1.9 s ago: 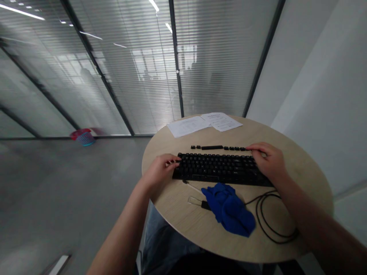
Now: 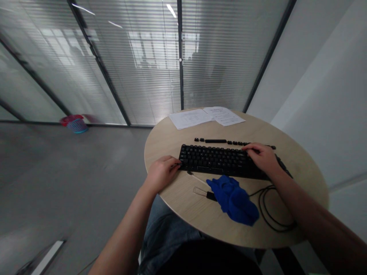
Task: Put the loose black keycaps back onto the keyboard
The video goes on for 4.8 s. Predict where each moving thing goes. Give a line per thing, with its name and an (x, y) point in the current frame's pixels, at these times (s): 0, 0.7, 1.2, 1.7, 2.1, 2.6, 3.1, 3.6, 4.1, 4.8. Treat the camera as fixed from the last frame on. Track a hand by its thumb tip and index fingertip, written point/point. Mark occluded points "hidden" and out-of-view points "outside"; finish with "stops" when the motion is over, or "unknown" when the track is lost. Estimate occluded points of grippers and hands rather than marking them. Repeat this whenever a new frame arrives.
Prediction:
right hand: (249, 150)/(242, 150) (249, 150)/(243, 150) (246, 152)/(240, 152) (246, 151)/(239, 152) (245, 152)/(238, 152) (240, 152)/(235, 150) stops

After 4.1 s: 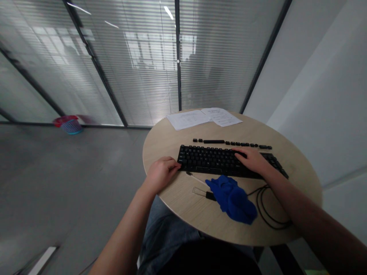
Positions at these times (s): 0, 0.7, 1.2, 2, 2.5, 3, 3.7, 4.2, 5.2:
small black keycap: (195, 140) (195, 140) (195, 140) (189, 145) (185, 168) (183, 168) (183, 168) (182, 168) hidden
left hand: (179, 167)/(180, 168) (178, 169)/(181, 171) (177, 168)/(182, 167) (174, 170)/(181, 168) (171, 168)/(177, 169) (171, 168)/(177, 170) (172, 168)/(177, 169) (172, 169)/(180, 169) (175, 170)/(187, 167)
right hand: (236, 154)/(231, 150) (236, 154)/(231, 151) (213, 140)/(209, 139) (191, 146)/(189, 145) (187, 169)/(186, 168) (185, 170)/(184, 170) (187, 168)/(185, 170) (186, 168)/(186, 169) (207, 136)/(204, 136)

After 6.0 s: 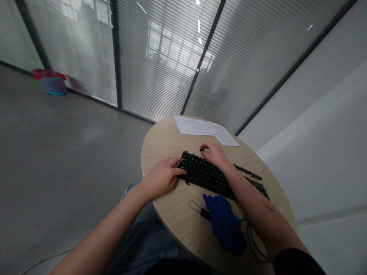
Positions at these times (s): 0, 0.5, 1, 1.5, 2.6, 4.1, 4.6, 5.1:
small black keycap: (202, 150) (193, 176) (190, 176) (190, 177) (189, 177) hidden hidden hidden
long black spacebar keycap: (215, 157) (215, 157) (215, 157) (215, 157) (215, 157) (216, 152) (206, 181) (206, 181)
left hand: (176, 175)/(187, 174) (176, 173)/(186, 171) (177, 173)/(185, 170) (177, 173)/(185, 171) (177, 174)/(185, 171) (183, 178)/(194, 176) (197, 178)/(202, 176) (199, 182)/(204, 179)
right hand: (203, 153)/(200, 149) (194, 181)/(194, 179) (192, 181)/(191, 178) (192, 180)/(190, 179) (193, 181)/(191, 180) (220, 158)/(217, 153) (217, 188)/(214, 183) (214, 187)/(211, 183)

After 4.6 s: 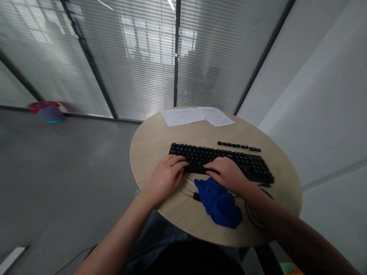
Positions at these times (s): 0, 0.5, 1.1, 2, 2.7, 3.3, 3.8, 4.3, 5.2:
right hand: (208, 172)/(204, 168) (205, 172)/(201, 169) (204, 171)/(201, 171) (208, 172)/(201, 170) (207, 172)/(202, 171) (208, 171)/(205, 167) (208, 170)/(205, 169) (207, 171)/(206, 172) (214, 170)/(214, 173)

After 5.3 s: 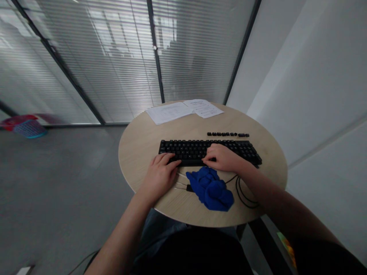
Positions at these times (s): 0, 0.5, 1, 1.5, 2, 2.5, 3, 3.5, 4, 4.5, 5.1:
small black keycap: (209, 134) (209, 134) (209, 134) (209, 134) (208, 131) (212, 155) (208, 160) (208, 161) (208, 162) hidden hidden
right hand: (204, 162)/(205, 165) (204, 164)/(206, 167) (213, 144)/(210, 145) (212, 132)/(210, 131) (210, 134)/(207, 133) (212, 158)/(211, 155) (209, 162)/(207, 161) (209, 164)/(208, 163) (210, 164)/(209, 164) (220, 147)/(215, 147) (219, 133)/(216, 131)

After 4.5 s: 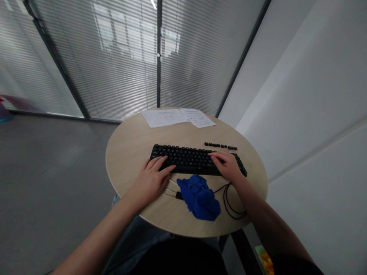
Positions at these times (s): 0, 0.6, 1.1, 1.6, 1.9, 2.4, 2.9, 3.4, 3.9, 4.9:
small black keycap: (206, 144) (206, 144) (205, 141) (211, 161) (208, 166) (206, 169) (205, 169) (206, 170) (206, 170) hidden
right hand: (212, 157)/(207, 156) (211, 144)/(209, 142) (206, 143)/(204, 141) (212, 162)/(211, 159) (209, 167)/(206, 164) (206, 171)/(205, 169) (207, 171)/(204, 171) (207, 172)/(203, 170) (209, 173)/(204, 172) (215, 146)/(213, 145)

